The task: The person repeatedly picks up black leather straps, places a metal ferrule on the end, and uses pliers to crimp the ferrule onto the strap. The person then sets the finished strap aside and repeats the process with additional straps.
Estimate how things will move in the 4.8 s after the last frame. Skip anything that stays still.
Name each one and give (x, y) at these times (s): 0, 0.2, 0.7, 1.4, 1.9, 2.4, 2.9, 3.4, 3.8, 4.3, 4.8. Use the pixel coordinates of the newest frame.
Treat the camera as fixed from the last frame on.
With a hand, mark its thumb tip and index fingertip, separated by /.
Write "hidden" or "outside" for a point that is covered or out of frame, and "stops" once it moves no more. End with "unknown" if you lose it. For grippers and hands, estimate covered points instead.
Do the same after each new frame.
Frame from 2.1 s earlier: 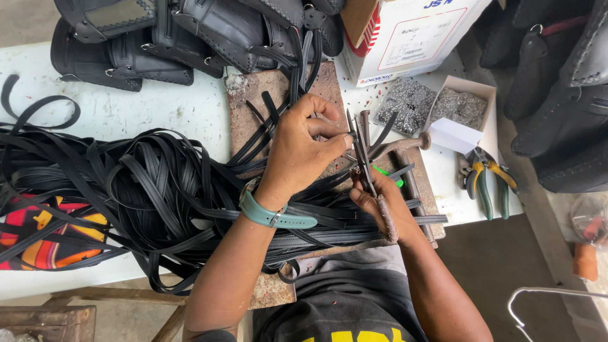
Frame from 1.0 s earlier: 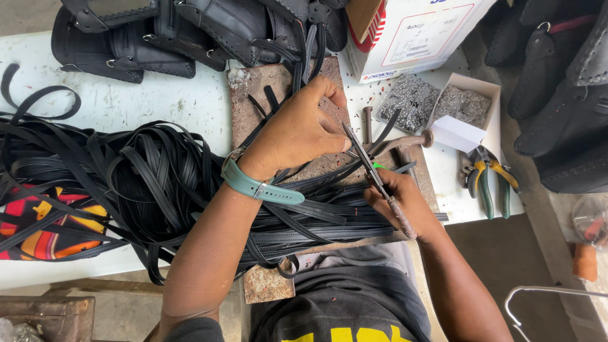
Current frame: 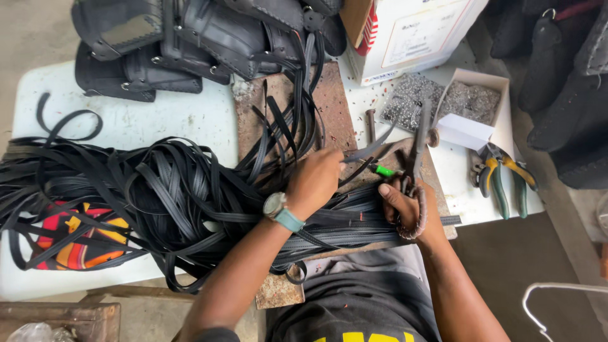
large metal scissors with wrapped handles: (414, 175) (416, 160) (320, 161) (350, 133) (494, 36) (369, 161) (370, 167) (385, 175) (387, 174) (397, 173) (404, 173)
black leather strap: (361, 153) (365, 143) (281, 112) (243, 138) (263, 139) (322, 168) (350, 124) (335, 166) (337, 167) (339, 157) (295, 89)
left hand: (343, 167)/(339, 165) (354, 158)/(356, 151) (305, 71)/(324, 67) (268, 111)/(270, 107) (284, 120)/(285, 109) (346, 125)/(345, 114) (353, 130)/(349, 122) (359, 133)/(354, 124) (362, 134)/(353, 112) (363, 137)/(362, 99) (262, 27)/(256, 23)
right hand: (382, 184)/(390, 202) (374, 178)/(389, 176) (287, 181)/(307, 175) (354, 140)/(361, 130) (482, 52)/(500, 50) (350, 178)/(352, 179) (350, 179)/(357, 181) (369, 194)/(378, 196) (370, 194)/(372, 194) (387, 197)/(399, 194) (387, 188)/(385, 195)

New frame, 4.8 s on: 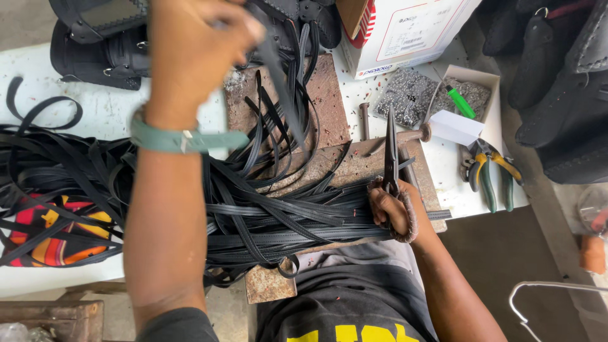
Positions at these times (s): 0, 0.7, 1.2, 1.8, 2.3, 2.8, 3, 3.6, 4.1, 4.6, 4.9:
large metal scissors with wrapped handles: (391, 177) (399, 172) (364, 174) (373, 171) (377, 171) (386, 171) (384, 172) (390, 172) (391, 174) (322, 180) (320, 178)
black leather strap: (334, 166) (345, 133) (353, 133) (353, 130) (352, 131) (351, 138) (352, 138) (263, 114) hidden hidden hidden
black leather strap: hidden hidden hidden hidden hidden hidden hidden hidden (318, 188) (279, 165) (297, 210)
left hand: (249, 30)/(243, 26) (341, 144)/(342, 138) (350, 137)/(344, 137) (350, 131)/(341, 131) (355, 134)/(342, 119) (353, 139)/(341, 112) (352, 138)/(339, 115) (240, 50)/(241, 46) (309, 195)/(306, 184) (279, 175)/(273, 167) (277, 215)/(288, 204)
right hand: (375, 191)/(373, 198) (373, 185)/(373, 201) (344, 186)/(347, 188) (354, 187)/(363, 191) (358, 192)/(369, 193) (374, 192)/(388, 189) (378, 194)/(385, 191) (373, 184)/(373, 194) (372, 186)/(386, 185) (337, 188)/(331, 177) (338, 185)/(332, 175)

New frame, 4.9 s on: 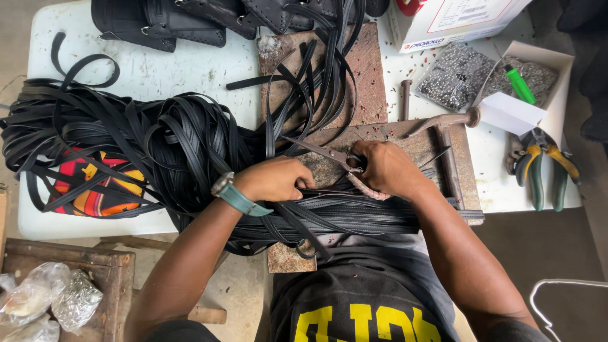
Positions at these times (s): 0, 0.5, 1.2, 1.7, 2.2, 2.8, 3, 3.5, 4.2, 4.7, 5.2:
large metal scissors with wrapped handles: (346, 162) (418, 136) (405, 133) (441, 137) (399, 144) (404, 152) (419, 158) (420, 158) (437, 165) (431, 159) (423, 151)
black leather strap: (318, 192) (374, 138) (377, 147) (381, 120) (396, 86) (403, 100) (385, 140) (382, 147) (360, 121) hidden hidden
black leather strap: hidden hidden hidden hidden hidden hidden hidden hidden hidden (392, 118) (374, 139)
left hand: (299, 195)/(310, 185) (357, 159)/(357, 146) (369, 165)/(359, 153) (383, 129)/(378, 127) (395, 92)/(393, 79) (404, 105)/(397, 88) (401, 110)/(394, 73) (407, 118)/(402, 75) (378, 90)/(376, 55) (382, 127)/(381, 122) (392, 108)/(394, 98)
right hand: (363, 171)/(358, 160) (432, 156)/(426, 135) (374, 155)/(391, 148) (414, 146)/(419, 158) (380, 153)/(379, 148) (384, 158)/(383, 166) (398, 172)/(404, 172) (397, 177)/(406, 180) (415, 177)/(420, 186) (413, 171)/(420, 185) (400, 160)/(401, 167)

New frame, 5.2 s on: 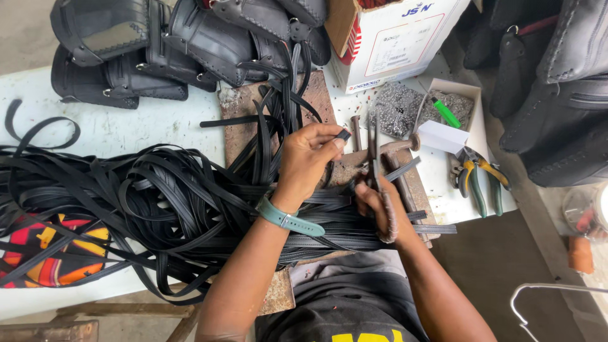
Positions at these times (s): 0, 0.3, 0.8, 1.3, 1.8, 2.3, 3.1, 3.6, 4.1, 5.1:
large metal scissors with wrapped handles: (375, 175) (356, 173) (358, 174) (367, 179) (370, 180) (383, 186) (390, 176) (368, 182) (368, 182) (386, 189)
black leather strap: (330, 169) (328, 172) (337, 133) (329, 172) (328, 176) (329, 176) hidden hidden hidden hidden
black leather strap: hidden hidden hidden hidden hidden hidden (320, 130) (353, 133) (352, 137) (358, 159)
left hand: (341, 141)/(342, 132) (336, 138)/(332, 128) (340, 136)/(334, 132) (341, 143)/(331, 131) (341, 145)/(331, 128) (342, 151)/(338, 118) (336, 159)/(335, 152) (352, 138)/(351, 124) (353, 142)/(349, 137) (352, 158)/(350, 121)
right hand: (357, 186)/(359, 192) (339, 186)/(344, 186) (341, 185)/(345, 188) (353, 196)/(362, 196) (355, 197)/(364, 203) (374, 202)/(386, 202) (374, 189)/(381, 203) (352, 195)/(356, 194) (353, 195)/(357, 197) (379, 213)/(390, 210)

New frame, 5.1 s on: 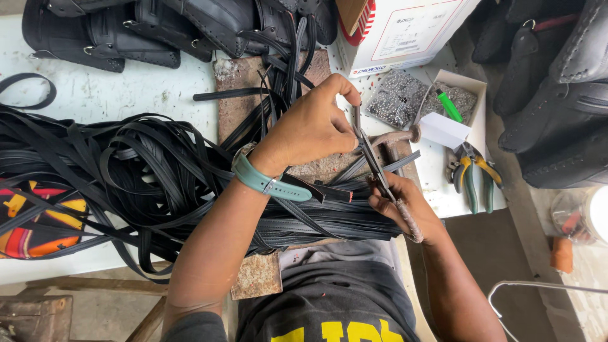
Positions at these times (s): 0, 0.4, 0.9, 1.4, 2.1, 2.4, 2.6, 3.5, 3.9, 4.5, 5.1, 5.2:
large metal scissors with wrapped handles: (380, 178) (396, 172) (369, 168) (386, 158) (386, 156) (383, 156) (381, 159) (364, 166) (361, 167) (380, 169) (393, 147) (398, 142)
black leather strap: (357, 144) (362, 142) (286, 86) hidden hidden hidden hidden hidden hidden hidden hidden hidden
black leather strap: hidden hidden hidden (344, 162) (343, 177) (314, 97) (301, 121) (356, 115) (357, 121) (358, 138) (346, 118) (345, 118)
left hand: (351, 142)/(352, 104) (356, 141)/(355, 106) (284, 50)/(281, 43) (341, 186)/(341, 180) (348, 176)/(345, 169) (315, 114)/(312, 92) (312, 110)/(303, 82) (357, 120)/(353, 112) (358, 127)/(353, 122) (354, 142)/(349, 100) (345, 125)/(338, 99) (344, 125)/(337, 100)
right hand: (371, 201)/(382, 200) (368, 186)/(376, 195) (337, 198)/(355, 187) (351, 183)/(367, 179) (354, 182)/(363, 175) (347, 181)/(364, 178) (345, 184)/(363, 181) (345, 177)/(347, 181) (341, 176)/(346, 180) (373, 198)/(373, 186) (396, 166)/(424, 149) (399, 160)/(424, 143)

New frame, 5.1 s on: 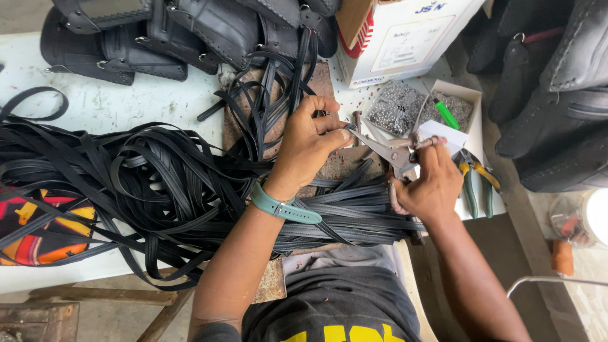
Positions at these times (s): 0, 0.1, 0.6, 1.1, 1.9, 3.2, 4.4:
large metal scissors with wrapped handles: (391, 155) (396, 150) (402, 147) (423, 153) (401, 168) (401, 173) (385, 184)
black leather strap: (346, 127) (344, 128) (342, 130) (312, 130) hidden hidden hidden
black leather strap: hidden hidden hidden hidden (300, 123) (356, 124) (379, 139)
left hand: (345, 133)/(338, 109) (344, 134)/(337, 110) (345, 136)/(338, 112) (316, 95)/(311, 80) (303, 156)/(297, 149) (353, 135)/(352, 120) (375, 139)/(367, 131)
right hand: (395, 173)/(422, 156) (398, 167)/(422, 150) (421, 151)/(434, 148) (400, 167)/(417, 171) (377, 177)/(380, 187) (385, 184)/(374, 196) (369, 198)/(372, 203)

